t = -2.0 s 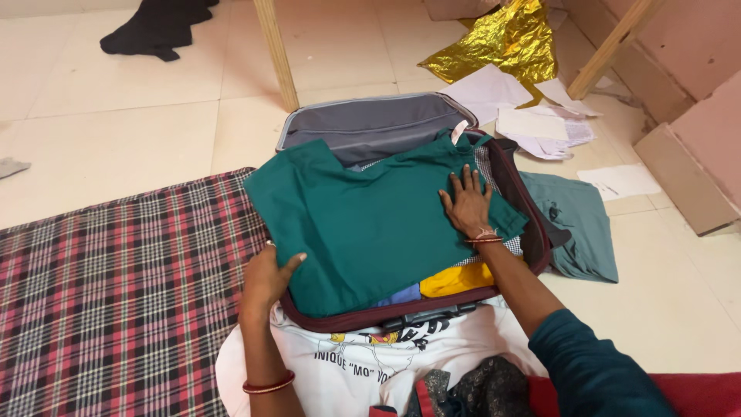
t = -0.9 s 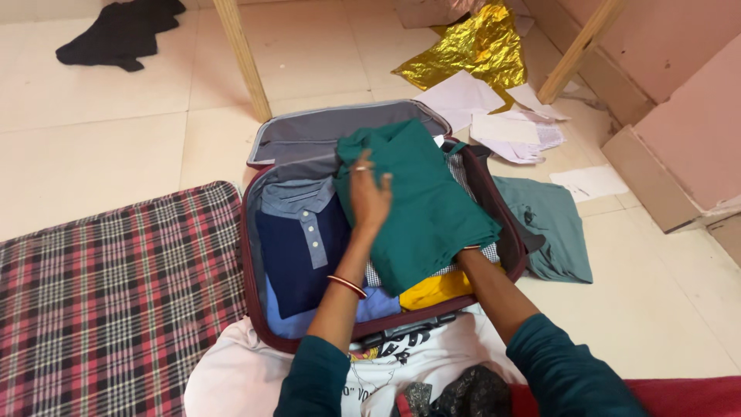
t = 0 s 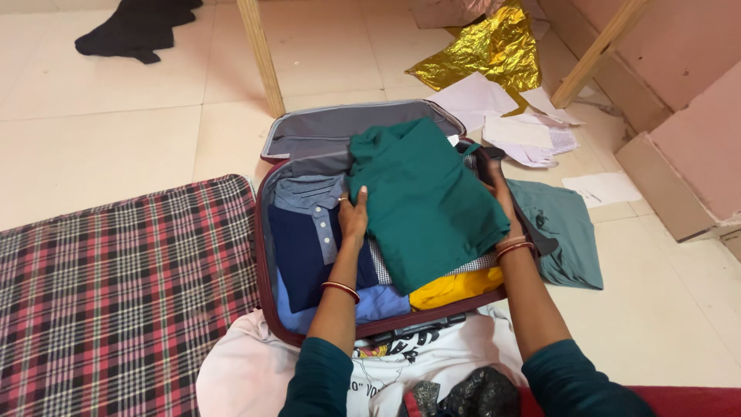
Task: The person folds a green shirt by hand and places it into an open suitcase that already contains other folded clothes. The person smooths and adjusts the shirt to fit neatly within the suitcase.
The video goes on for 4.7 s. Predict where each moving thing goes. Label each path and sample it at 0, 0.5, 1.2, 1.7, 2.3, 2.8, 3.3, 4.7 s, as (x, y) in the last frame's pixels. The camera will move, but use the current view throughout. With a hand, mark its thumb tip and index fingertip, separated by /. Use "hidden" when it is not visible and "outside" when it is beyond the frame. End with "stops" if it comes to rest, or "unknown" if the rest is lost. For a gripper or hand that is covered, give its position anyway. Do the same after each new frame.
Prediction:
dark green shirt: (424, 203) (373, 215) (366, 234) (362, 230) (377, 221) (366, 202) (355, 200) (367, 221)
left hand: (364, 190)/(349, 192) (238, 193)/(268, 185) (279, 224)/(277, 219) (266, 225)/(267, 217) (279, 219)/(295, 211) (297, 235)/(223, 178) (279, 206)/(281, 198) (268, 231)/(238, 198)
right hand: (484, 178)/(464, 176) (358, 221)/(338, 203) (452, 201)/(480, 183) (373, 274)/(355, 222) (339, 291)/(310, 249) (364, 217)/(353, 205) (414, 241)/(419, 222) (419, 204)/(425, 179)

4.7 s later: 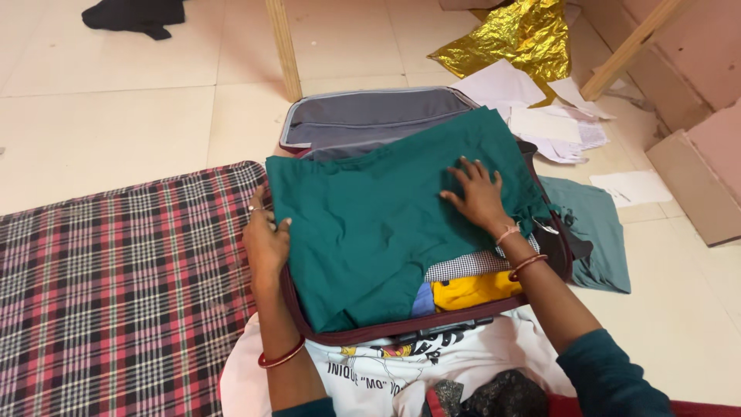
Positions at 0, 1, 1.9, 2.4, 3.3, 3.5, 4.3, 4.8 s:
dark green shirt: (391, 214) (396, 214) (393, 207) (392, 204) (391, 212) (395, 205) (406, 194) (408, 194)
left hand: (289, 222)/(258, 187) (315, 218)/(300, 200) (436, 279)/(426, 242) (436, 277)/(425, 242) (355, 236)/(341, 209) (353, 232)/(352, 227) (355, 282)/(358, 241) (309, 242)/(296, 240)
right hand: (444, 197)/(452, 171) (531, 207)/(539, 186) (508, 235)/(501, 227) (519, 219)/(517, 220) (410, 296)/(388, 287) (405, 279)/(401, 272) (399, 223)/(405, 229) (394, 236)/(412, 237)

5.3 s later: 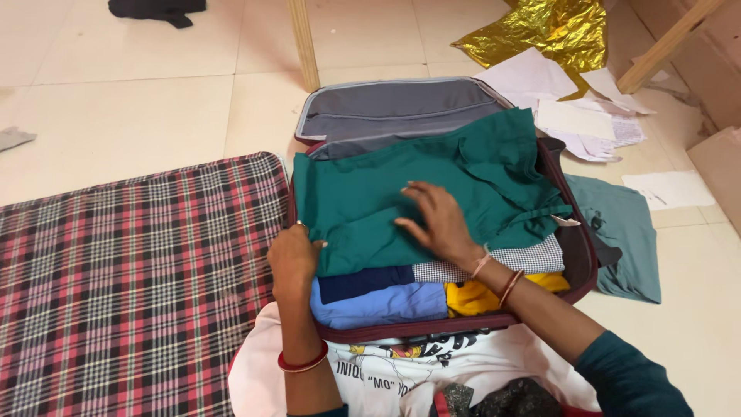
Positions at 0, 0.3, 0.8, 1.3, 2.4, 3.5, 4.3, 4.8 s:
dark green shirt: (426, 195) (427, 197) (429, 199) (429, 197) (474, 186) (484, 179) (492, 187) (489, 169)
left hand: (323, 244)/(303, 239) (318, 236)/(298, 230) (316, 232)/(300, 229) (320, 210)/(309, 209) (417, 211)/(410, 187) (461, 269)/(464, 261) (415, 211)/(412, 198) (339, 196)/(328, 184)
right hand: (398, 227)/(406, 194) (376, 278)/(366, 237) (378, 280)/(368, 239) (390, 243)/(381, 210) (538, 192)/(538, 195) (550, 138)/(555, 139) (423, 212)/(449, 173) (532, 146)/(521, 143)

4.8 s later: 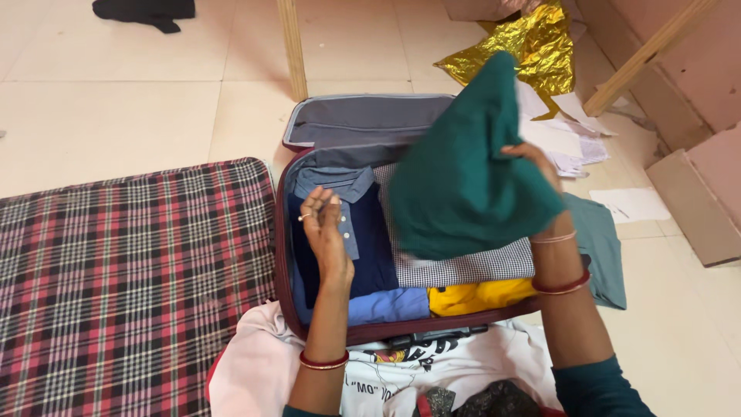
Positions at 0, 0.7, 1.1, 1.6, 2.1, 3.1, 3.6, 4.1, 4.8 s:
dark green shirt: (472, 180) (398, 239) (394, 242) (417, 225) (414, 221) (426, 223) (426, 207) (424, 217) (417, 221)
left hand: (333, 199)/(322, 188) (311, 198)/(290, 186) (365, 245)/(338, 218) (362, 230)/(336, 208) (389, 297)/(396, 245) (369, 237)/(360, 230) (452, 298)/(438, 256) (354, 255)/(343, 253) (375, 272)/(375, 267)
right hand: (512, 159)/(501, 156) (435, 184)/(434, 172) (401, 205)/(424, 176) (454, 183)/(475, 188) (449, 185)/(470, 183) (438, 217)/(440, 202) (437, 242)/(434, 219) (425, 285)/(417, 261) (447, 197)/(455, 195)

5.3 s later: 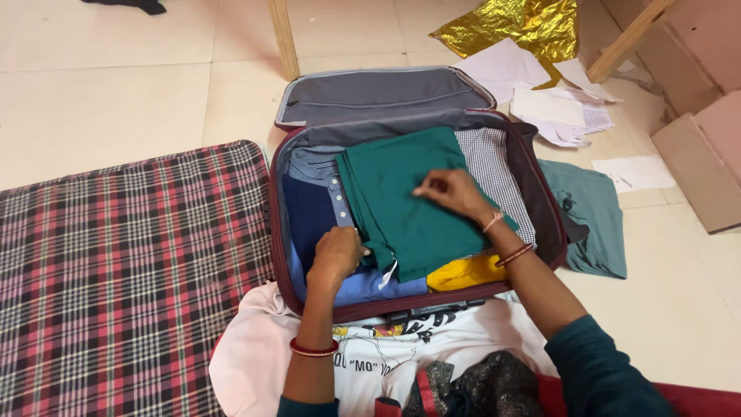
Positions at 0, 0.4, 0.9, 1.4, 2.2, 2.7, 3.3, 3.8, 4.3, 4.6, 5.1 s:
dark green shirt: (412, 200) (420, 195) (420, 196) (421, 195) (428, 202) (425, 198) (364, 221) (364, 231) (383, 196) (386, 213) (387, 212)
left hand: (368, 250)/(358, 254) (359, 248)/(353, 250) (401, 238)/(400, 240) (390, 253)/(384, 238) (419, 265)/(406, 243) (431, 260)/(427, 218) (311, 254)/(331, 225) (346, 277)/(318, 245) (315, 226)/(297, 204) (299, 217)/(290, 201) (348, 234)/(309, 192)
right hand: (418, 194)/(426, 189) (396, 267)/(380, 234) (409, 224)/(408, 205) (405, 252)/(397, 230) (477, 190)/(500, 178) (469, 185)/(474, 184) (427, 224)/(433, 218) (409, 207)/(407, 218) (426, 170)/(419, 171) (431, 232)/(432, 233) (429, 272)/(410, 247)

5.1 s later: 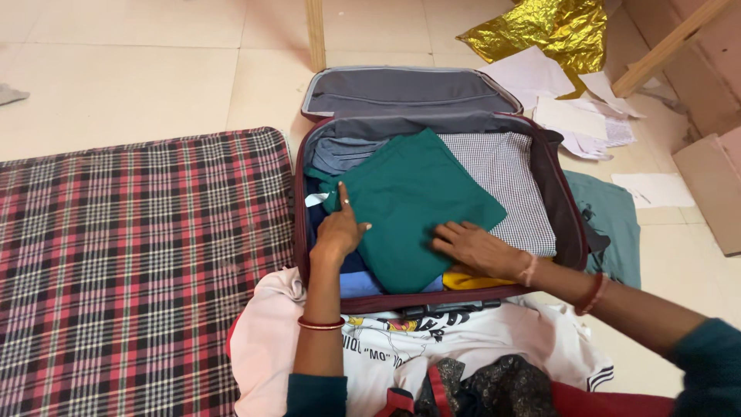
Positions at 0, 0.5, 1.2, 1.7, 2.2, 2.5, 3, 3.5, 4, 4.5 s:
dark green shirt: (411, 208) (400, 230) (396, 233) (397, 236) (399, 228) (394, 234) stops
left hand: (368, 227)/(334, 182) (324, 222)/(326, 179) (338, 215)/(316, 176) (326, 209)/(321, 175) (326, 205)/(322, 175) (329, 209)/(320, 170) (338, 200)/(316, 165) (351, 195)/(324, 159) (350, 189)/(346, 180) (338, 186)/(324, 175)
right hand: (449, 271)/(432, 245) (396, 289)/(381, 271) (386, 258)/(379, 252) (414, 234)/(412, 221) (344, 298)/(342, 293) (372, 248)/(366, 245) (372, 174)/(371, 171) (354, 139)/(349, 129) (360, 161)/(357, 175) (356, 197)/(360, 198)

